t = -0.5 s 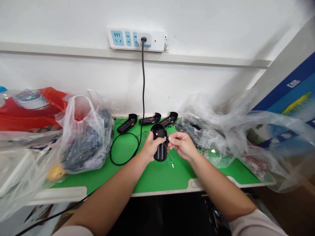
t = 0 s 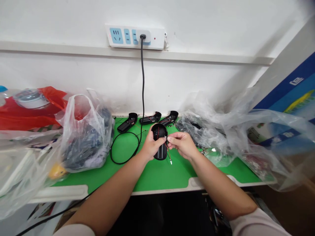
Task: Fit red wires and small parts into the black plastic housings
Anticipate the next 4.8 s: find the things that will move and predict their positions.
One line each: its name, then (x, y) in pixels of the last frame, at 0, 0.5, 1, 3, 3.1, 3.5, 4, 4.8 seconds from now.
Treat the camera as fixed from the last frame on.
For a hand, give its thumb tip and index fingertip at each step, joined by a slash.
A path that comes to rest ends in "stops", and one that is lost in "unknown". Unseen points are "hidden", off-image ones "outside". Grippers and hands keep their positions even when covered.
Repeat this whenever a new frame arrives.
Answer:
black plastic housing: (169, 119) (169, 119) (169, 119) (167, 119) (170, 116) (170, 121) (165, 137) (165, 135)
right hand: (168, 139)/(168, 139) (165, 142)/(162, 146) (165, 145)/(161, 145) (173, 105)/(171, 113) (175, 106)/(173, 113) (182, 112)/(176, 114) (179, 126)/(170, 124) (164, 139)/(161, 137)

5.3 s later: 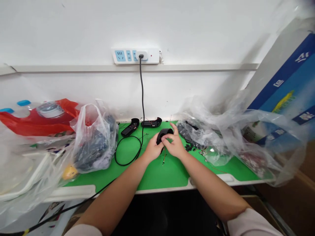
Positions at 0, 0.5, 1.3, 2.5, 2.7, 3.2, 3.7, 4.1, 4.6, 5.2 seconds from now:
black plastic housing: (164, 136) (164, 136) (165, 137) (162, 140) (160, 138) (156, 136) (157, 136) (158, 138) (158, 143) (158, 144)
left hand: (166, 140)/(165, 133) (165, 140)/(164, 132) (166, 139)/(166, 133) (163, 138)/(163, 135) (160, 137)/(161, 134) (157, 135)/(159, 131) (157, 135)/(158, 131) (159, 137)/(160, 133) (162, 139)/(159, 136) (163, 140)/(159, 135)
right hand: (163, 139)/(162, 140) (161, 139)/(159, 139) (167, 136)/(165, 137) (176, 127)/(173, 128) (180, 130)/(180, 136) (192, 143)/(191, 146) (189, 142)/(187, 141) (185, 140)/(185, 141) (169, 140)/(167, 136) (166, 140)/(167, 138)

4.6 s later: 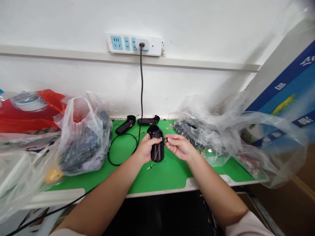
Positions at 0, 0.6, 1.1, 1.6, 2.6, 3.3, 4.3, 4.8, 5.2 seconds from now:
black plastic housing: (149, 121) (149, 121) (149, 121) (149, 121) (149, 121) (149, 121) (146, 124) (164, 134) (162, 138)
left hand: (161, 140)/(158, 136) (162, 141)/(157, 135) (163, 141)/(158, 132) (159, 140)/(155, 130) (163, 144)/(161, 138) (169, 148)/(167, 134) unknown
right hand: (168, 140)/(167, 136) (166, 140)/(166, 138) (164, 142)/(164, 140) (161, 144)/(157, 147) (167, 136)/(164, 126) (163, 138)/(162, 129) (152, 122)/(152, 120) (171, 126)/(169, 122) (171, 134)/(167, 128)

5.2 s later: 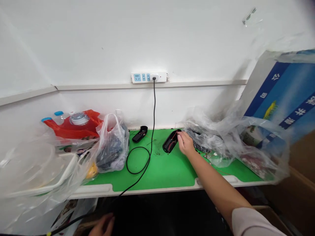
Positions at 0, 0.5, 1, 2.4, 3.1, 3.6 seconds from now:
black plastic housing: (172, 141) (171, 149) (168, 151) (161, 150) (162, 147) (160, 146)
right hand: (179, 137)/(176, 133) (177, 143)/(173, 139) (176, 143)/(171, 141) (166, 131)/(169, 131) (166, 148)/(168, 151) (167, 149)/(167, 152)

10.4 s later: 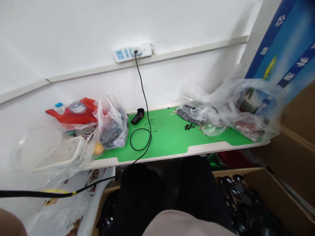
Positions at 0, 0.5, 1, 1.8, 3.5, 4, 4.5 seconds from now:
black plastic housing: (138, 116) (138, 116) (138, 116) (152, 106) (157, 119) (155, 117) (155, 116)

